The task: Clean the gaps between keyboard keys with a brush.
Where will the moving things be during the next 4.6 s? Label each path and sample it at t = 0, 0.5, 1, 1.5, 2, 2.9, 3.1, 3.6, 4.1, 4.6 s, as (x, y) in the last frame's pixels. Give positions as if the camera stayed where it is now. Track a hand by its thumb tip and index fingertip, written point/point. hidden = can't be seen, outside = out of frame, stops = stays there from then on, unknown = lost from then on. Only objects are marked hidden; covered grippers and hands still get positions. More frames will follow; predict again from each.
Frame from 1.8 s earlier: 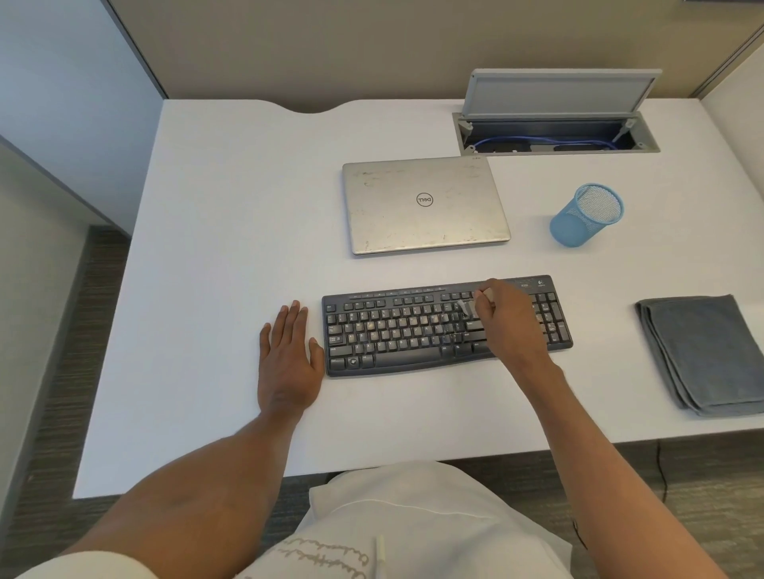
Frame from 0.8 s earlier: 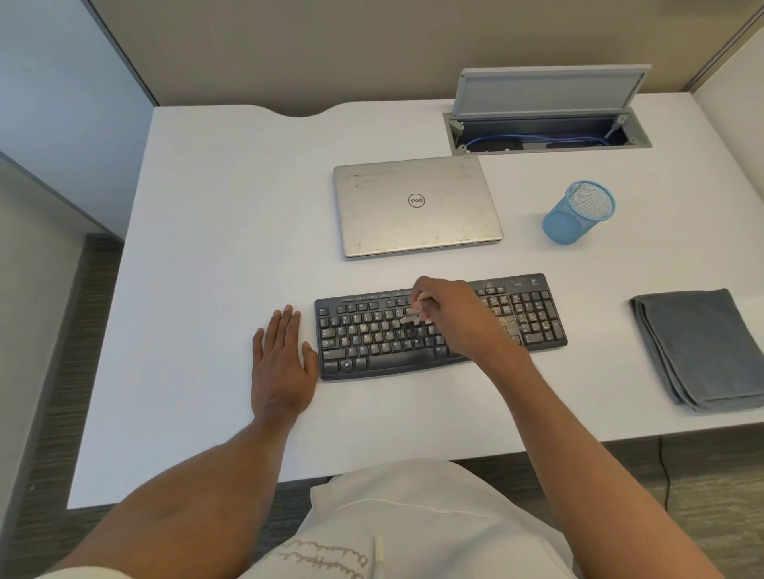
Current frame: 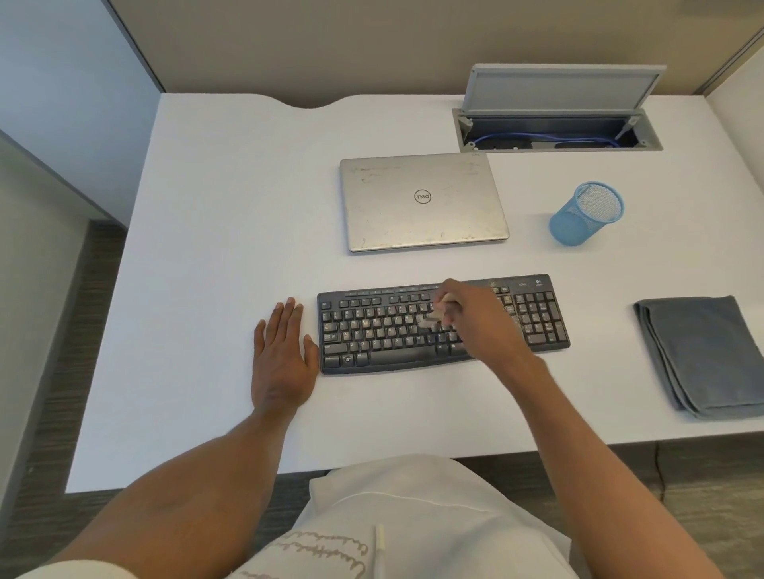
small wooden-handled brush: (439, 310) (429, 319) (463, 313) (493, 316) (474, 323) (472, 316) (469, 315) (459, 309) (480, 295) (484, 296)
left hand: (302, 338)/(294, 307) (303, 338)/(294, 307) (303, 338)/(295, 307) (299, 330)/(294, 307) (360, 345)/(355, 314) (361, 345)/(357, 314) (362, 345)/(357, 314) (363, 345)/(357, 315) (362, 344)/(349, 314) (362, 345)/(349, 313)
right hand: (457, 302)/(444, 309) (448, 314)/(431, 319) (477, 308)/(460, 312) (510, 318)/(495, 314) (497, 324)/(479, 316) (484, 312)/(472, 317) (485, 315)/(470, 320) (469, 304)/(462, 310) (487, 288)/(483, 294) (488, 291)/(485, 295)

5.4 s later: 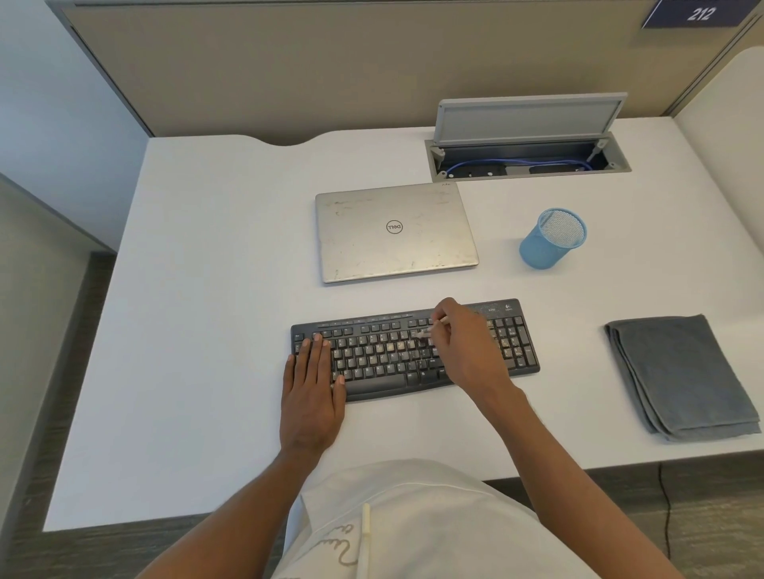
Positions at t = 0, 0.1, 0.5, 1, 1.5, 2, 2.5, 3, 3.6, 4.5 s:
small wooden-handled brush: (434, 326) (429, 333) (453, 313) (458, 314) (444, 313) (471, 305) (492, 303) (470, 306) (477, 306) (485, 287)
right hand: (438, 323)/(435, 329) (436, 327)/(431, 332) (459, 309)/(454, 313) (471, 306)/(462, 313) (449, 307)/(447, 314) (472, 301)/(467, 307) (502, 296)/(497, 301) (483, 298)/(478, 301) (486, 299)/(481, 302) (505, 281)/(494, 280)

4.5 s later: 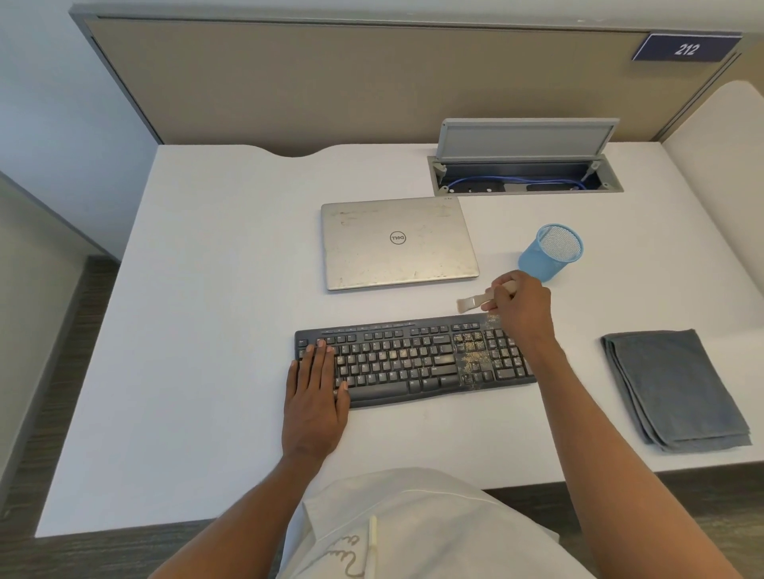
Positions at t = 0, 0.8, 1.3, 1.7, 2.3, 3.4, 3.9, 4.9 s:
small wooden-handled brush: (487, 297) (523, 304) (508, 306) (539, 314) (533, 315) (469, 313) (480, 312) (458, 318)
right hand: (506, 291)/(495, 291) (541, 297)/(533, 299) (528, 302)/(516, 302) (556, 313)/(549, 307) (556, 316)/(543, 313) (483, 312)/(480, 318) (499, 314)/(491, 318) (465, 315)/(458, 319)

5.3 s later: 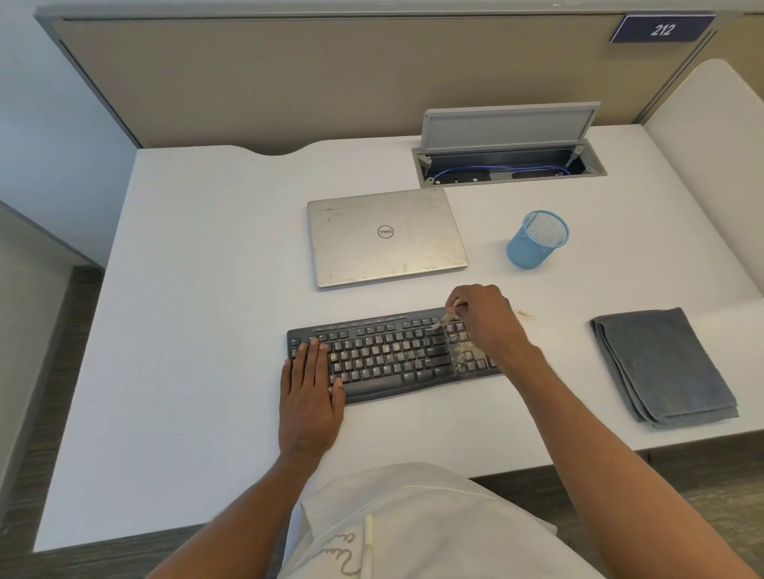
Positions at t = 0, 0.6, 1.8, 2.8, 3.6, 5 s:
small wooden-handled brush: (449, 315) (456, 311) (495, 306) (491, 302) (500, 302) (461, 308)
right hand: (468, 308)/(457, 312) (471, 301)/(462, 307) (511, 301)/(502, 304) (506, 298)/(497, 300) (507, 300)/(498, 302) (477, 302)/(465, 302)

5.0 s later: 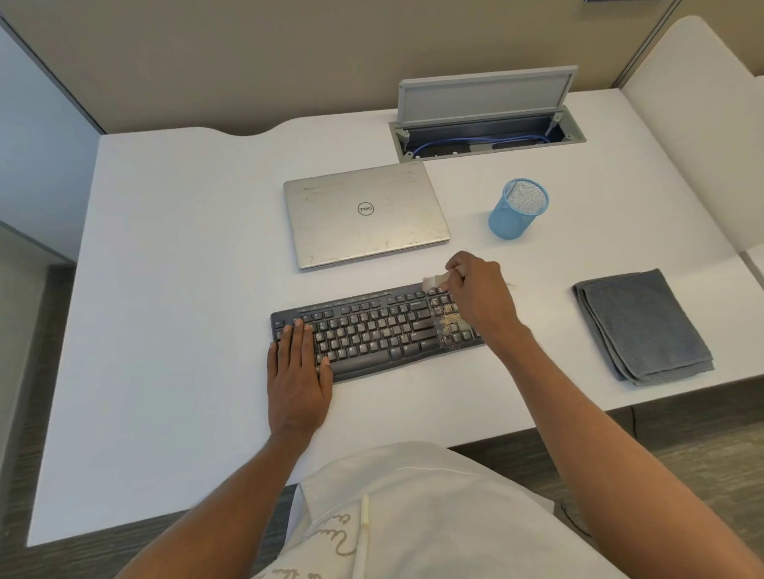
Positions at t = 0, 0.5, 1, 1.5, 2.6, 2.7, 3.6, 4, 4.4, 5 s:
small wooden-handled brush: (443, 279) (442, 283) (443, 304) (447, 310) (450, 320) (452, 329) (460, 340) (448, 354) (444, 345) (441, 324)
right hand: (459, 272)/(447, 273) (456, 274)/(445, 275) (457, 295)/(450, 298) (468, 310)/(456, 312) (470, 324)/(459, 325) (472, 335)/(461, 335) (479, 346)/(463, 341) (470, 358)/(452, 347) (459, 342)/(454, 344) (460, 325)/(454, 333)

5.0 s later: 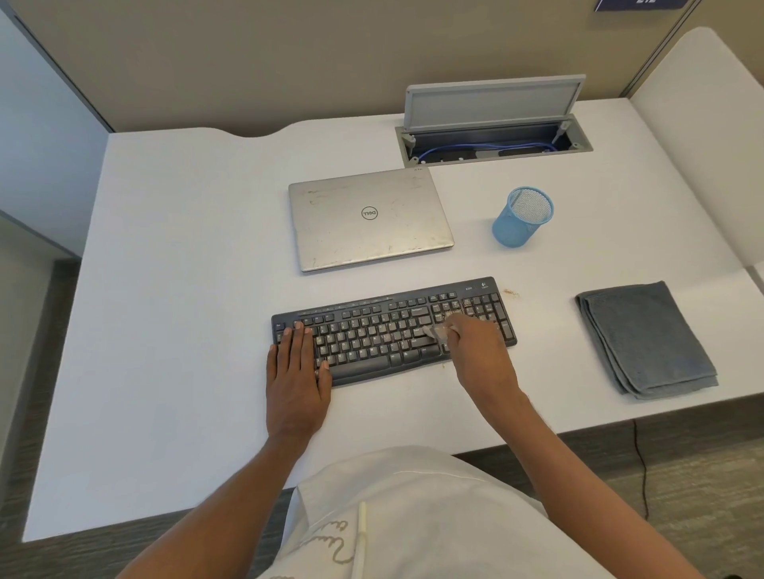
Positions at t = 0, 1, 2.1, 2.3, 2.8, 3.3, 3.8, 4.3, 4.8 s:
small wooden-handled brush: (442, 332) (437, 304) (452, 288) (455, 298) (451, 292) (449, 292) (456, 300) (462, 302) (455, 300)
left hand: (318, 363)/(302, 333) (318, 363)/(303, 332) (318, 362)/(303, 332) (318, 362)/(302, 333) (318, 363)/(302, 332) (318, 363)/(302, 332) (318, 363)/(303, 332) (328, 354)/(312, 325) (337, 347)/(321, 320)
right hand: (460, 333)/(455, 341) (462, 296)/(443, 298) (458, 284)/(456, 291) (460, 292)/(459, 302) (461, 289)/(458, 298) (463, 286)/(457, 295) (470, 289)/(465, 297) (472, 290)/(468, 298) (464, 295)/(460, 304)

